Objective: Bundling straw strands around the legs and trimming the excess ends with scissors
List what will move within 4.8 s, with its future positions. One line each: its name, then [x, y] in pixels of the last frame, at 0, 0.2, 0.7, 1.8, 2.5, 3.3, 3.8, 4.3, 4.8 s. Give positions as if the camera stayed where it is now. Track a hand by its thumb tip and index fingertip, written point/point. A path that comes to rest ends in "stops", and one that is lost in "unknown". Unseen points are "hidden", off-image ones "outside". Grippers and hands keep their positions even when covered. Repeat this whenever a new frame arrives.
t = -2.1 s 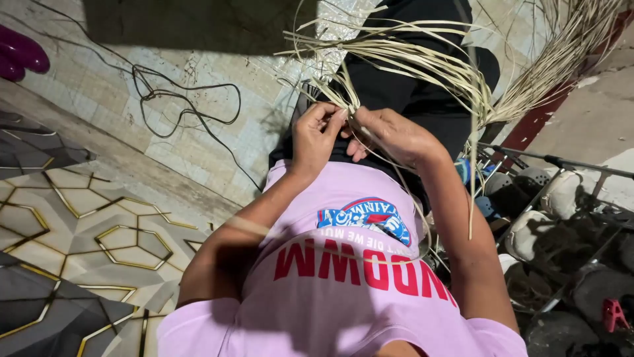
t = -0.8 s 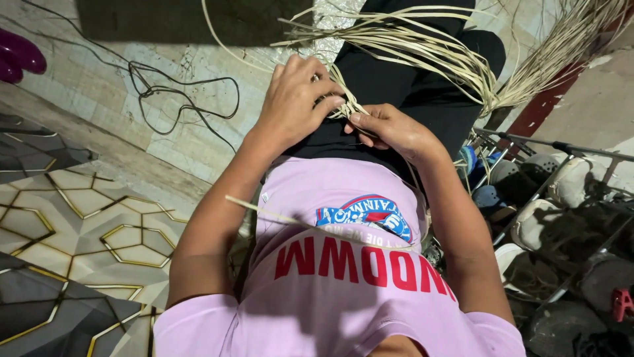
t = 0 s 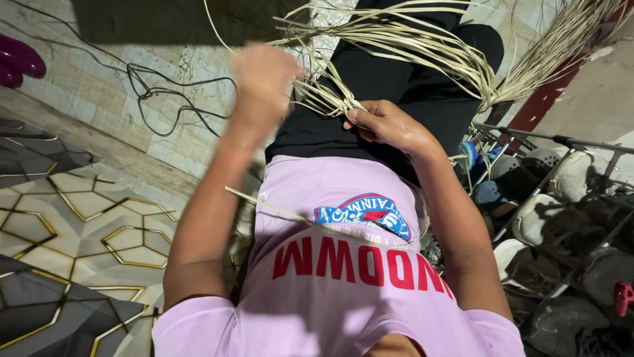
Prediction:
left hand: [283, 68]/[296, 69] [115, 19]/outside [326, 87]/[326, 88] [336, 109]/[335, 104] stops
right hand: [351, 115]/[350, 130] [352, 114]/[351, 130] [350, 114]/[350, 130] [348, 114]/[360, 118] [341, 97]/[341, 96] [338, 132]/[342, 129] [349, 124]/[357, 117] [349, 95]/[353, 96] unknown

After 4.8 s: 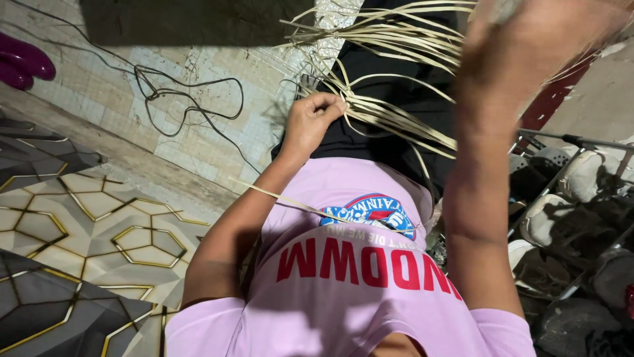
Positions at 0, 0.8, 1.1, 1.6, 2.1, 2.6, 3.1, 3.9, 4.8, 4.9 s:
left hand: [342, 107]/[343, 106] [343, 103]/[345, 99] [343, 102]/[343, 96] [350, 107]/[349, 101] [351, 109]/[350, 102] [350, 108]/[349, 100] [345, 110]/[345, 102] [347, 107]/[346, 101] [248, 85]/[246, 77] [326, 96]/[325, 90]

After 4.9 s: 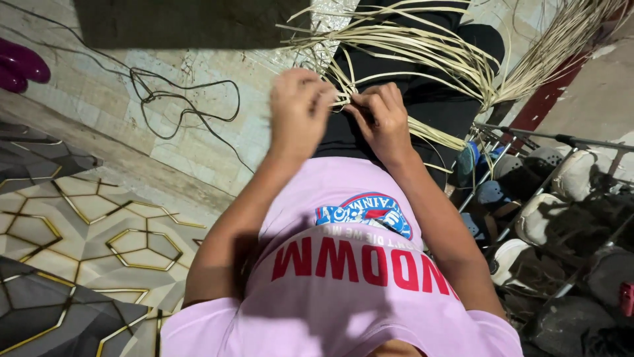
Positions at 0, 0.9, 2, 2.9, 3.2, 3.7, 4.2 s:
woven straw piece with long loose strands: [350, 96] [353, 98] [354, 104] [353, 105] [353, 106] stops
left hand: [326, 92]/[324, 86] [341, 103]/[345, 96] [343, 99]/[342, 91] [345, 104]/[342, 97] [338, 103]/[343, 99] [341, 99]/[342, 106] [344, 98]/[340, 111]
right hand: [348, 105]/[356, 98] [365, 97]/[364, 95] [363, 120]/[367, 123] [357, 121]/[367, 122] [359, 119]/[366, 127] [362, 128]/[366, 113] [369, 139]/[368, 138]

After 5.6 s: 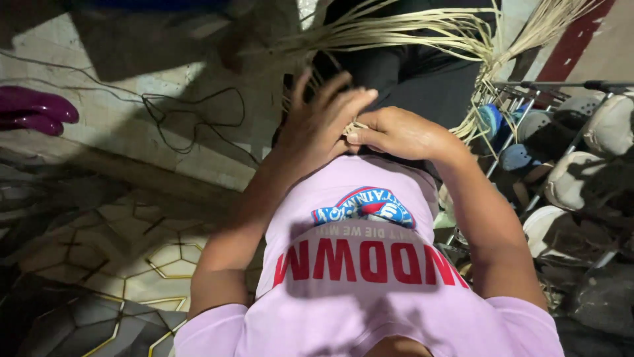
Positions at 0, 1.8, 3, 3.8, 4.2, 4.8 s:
woven straw piece with long loose strands: [354, 128] [343, 74] [317, 98] [308, 105] [303, 99] [296, 93]
left hand: [360, 148]/[370, 95] [366, 86]/[350, 115] [345, 99]/[333, 77] [336, 83]/[330, 64] [322, 88]/[331, 59] [317, 72]/[328, 58]

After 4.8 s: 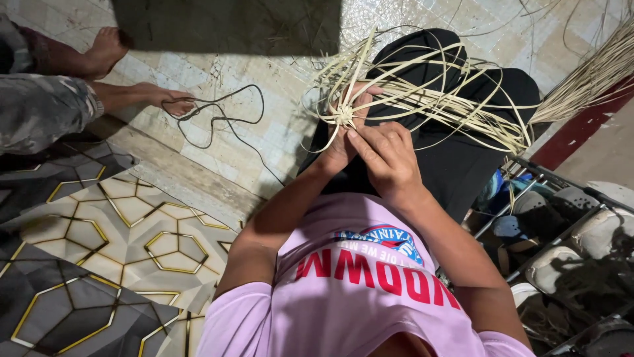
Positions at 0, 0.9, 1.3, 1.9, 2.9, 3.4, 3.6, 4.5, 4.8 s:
woven straw piece with long loose strands: [345, 113] [354, 119] [357, 124] [351, 118] outside outside outside outside outside
left hand: [367, 98]/[378, 88] [376, 99]/[382, 99] [378, 116]/[377, 106] [380, 110]/[384, 106] outside outside outside outside outside
right hand: [358, 145]/[344, 130] [370, 136]/[361, 124] [367, 138]/[356, 136] [362, 140]/[365, 121] [424, 104]/[444, 77] [352, 162]/[347, 147] [353, 159]/[348, 149] [355, 163]/[349, 155] [355, 162]/[349, 155]

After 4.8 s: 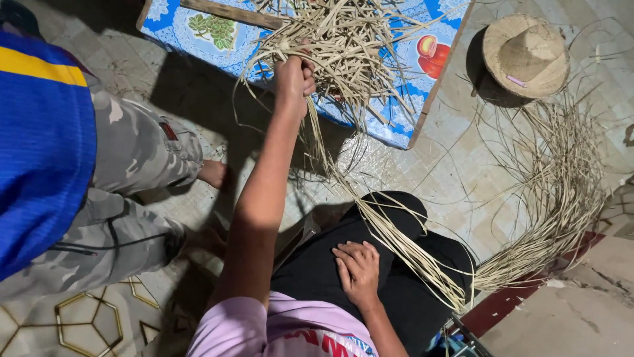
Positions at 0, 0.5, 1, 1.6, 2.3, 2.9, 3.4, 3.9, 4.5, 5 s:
woven straw piece with long loose strands: [287, 49] [294, 41] [297, 48] [302, 53] [306, 57] [314, 65] [331, 71] [349, 65] [336, 69] [329, 70]
left hand: [303, 44]/[308, 68] [312, 51]/[322, 57] [313, 53]/[323, 59] [318, 65]/[327, 57] [324, 61]/[333, 62] [333, 65]/[339, 77] [356, 63]/[364, 81] [374, 64]/[372, 93] [342, 72]/[344, 74] [336, 72]/[340, 74]

